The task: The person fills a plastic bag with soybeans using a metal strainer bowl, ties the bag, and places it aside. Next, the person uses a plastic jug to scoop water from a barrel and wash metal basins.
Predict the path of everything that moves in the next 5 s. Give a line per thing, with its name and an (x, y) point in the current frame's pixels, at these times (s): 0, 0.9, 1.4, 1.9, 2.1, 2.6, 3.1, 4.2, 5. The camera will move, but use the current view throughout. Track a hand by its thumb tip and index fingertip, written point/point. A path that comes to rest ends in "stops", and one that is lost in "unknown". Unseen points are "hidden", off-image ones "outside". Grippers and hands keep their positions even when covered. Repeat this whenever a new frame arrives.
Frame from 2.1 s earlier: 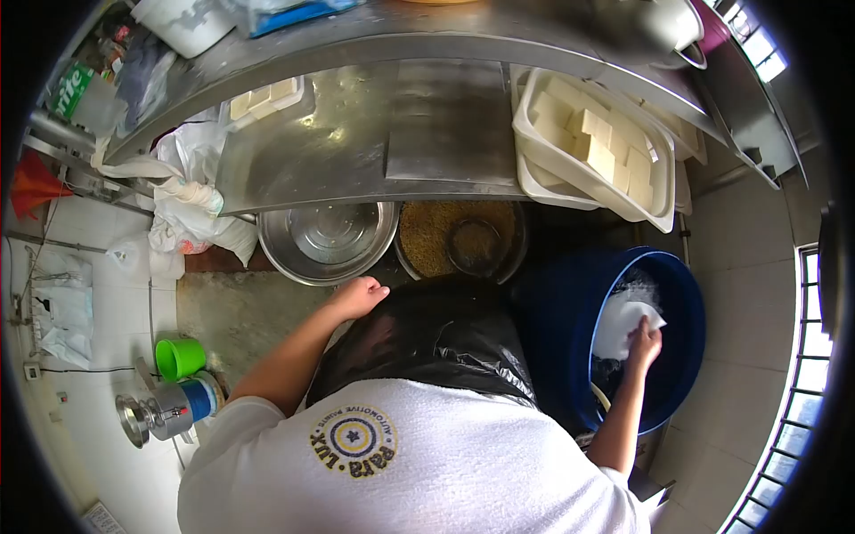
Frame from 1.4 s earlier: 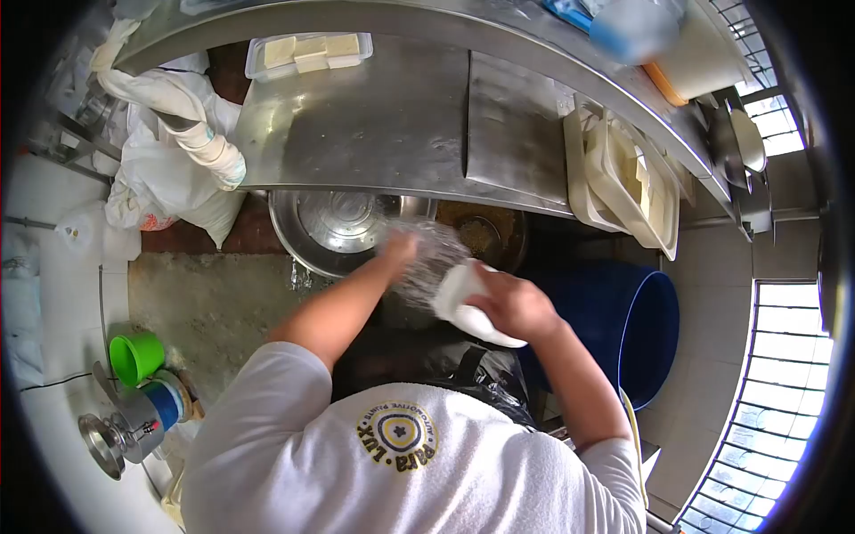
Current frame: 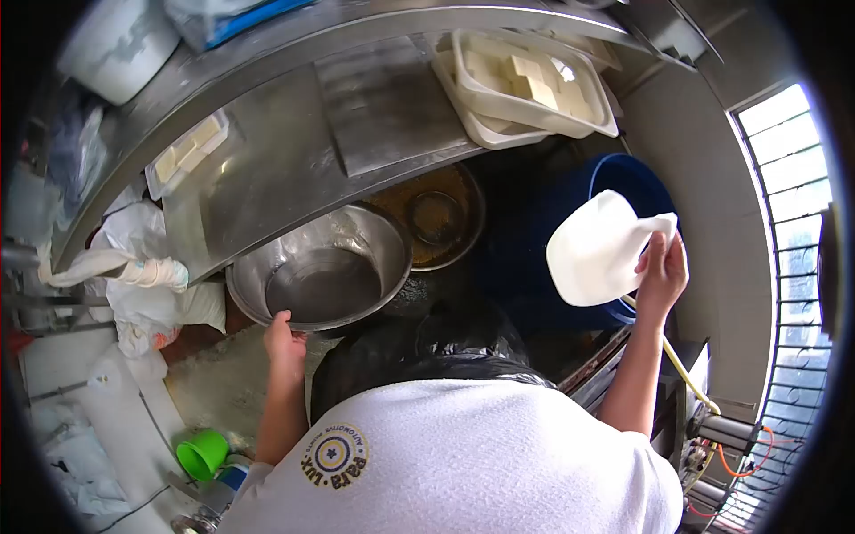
white plastic jug: (601, 250) (564, 298) (509, 295) (512, 306) (525, 312) (519, 293) (541, 257) (373, 294) (372, 280)
wide stainless steel basin: (319, 267) (415, 263) (401, 243) (411, 253) (420, 255) (376, 262) (290, 305) (334, 109) (334, 109)
metal pot with handles: hidden (295, 265) (295, 265) (295, 265) (295, 265) (295, 265) hidden (295, 261) (317, 258)
left hand: (286, 311)/(286, 308) (410, 242)/(407, 247) (429, 232)/(420, 240) (396, 223)/(401, 228) (387, 233)/(396, 233) (328, 271)/(337, 276) (168, 424)/(254, 299) (332, 268)/(333, 275) (270, 288)/(278, 294)
right hand: (657, 232)/(656, 223) (559, 272)/(567, 245) (479, 283)/(484, 257) (511, 291)/(521, 260) (522, 288)/(534, 258) (526, 259)/(539, 226) (546, 219)/(560, 191) (342, 303)/(342, 272) (380, 285)/(378, 251)

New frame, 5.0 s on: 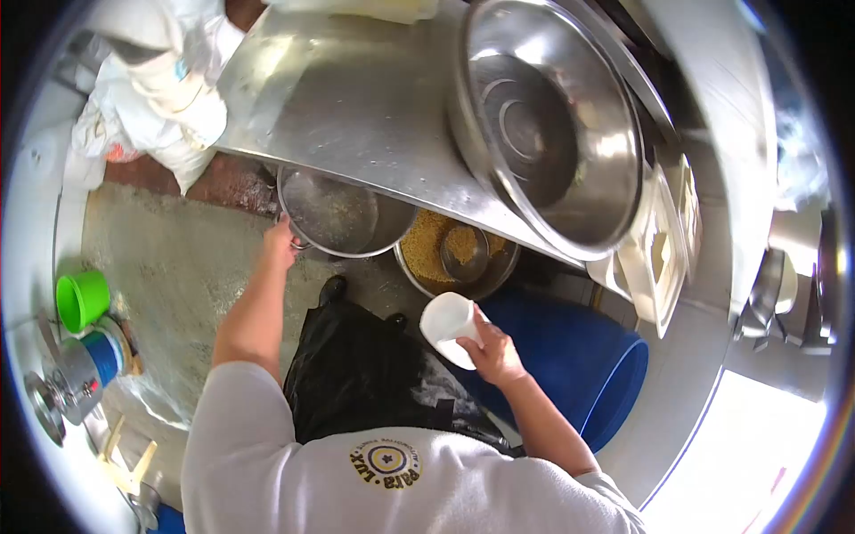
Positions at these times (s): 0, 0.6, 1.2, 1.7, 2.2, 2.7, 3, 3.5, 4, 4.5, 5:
white plastic jug: (452, 328) (640, 412) (609, 422) (585, 398) (580, 394) (575, 392) (568, 392) (565, 390) (565, 392) (573, 400) (581, 412)
wide stainless steel basin: (545, 128) (545, 128) (545, 128) (545, 128) (545, 128) (545, 128) (545, 128) (545, 128) (545, 128) (551, 132) (367, 293)
metal pot with handles: (347, 208) (426, 258) (440, 265) (460, 257) (454, 248) (432, 264) (376, 246) (353, 227) (362, 199) stops
left hand: (289, 211)/(289, 222) (424, 205)/(426, 221) (506, 247)/(497, 256) (524, 260)/(526, 263) (531, 250)/(524, 247) (489, 248)/(485, 249) (336, 225)/(336, 227) (317, 226)/(316, 231) (366, 223)/(354, 224) (521, 181)/(510, 190) (224, 412)/(225, 375)
right hand: (460, 342)/(478, 306) (671, 439)/(664, 435) (643, 434)/(641, 424) (624, 398)/(619, 389) (625, 390)/(618, 383) (625, 391)/(619, 383) (624, 390)/(618, 383) (627, 389)/(616, 387) (626, 387)/(616, 385) (626, 393)/(620, 384) (620, 401)/(618, 390)

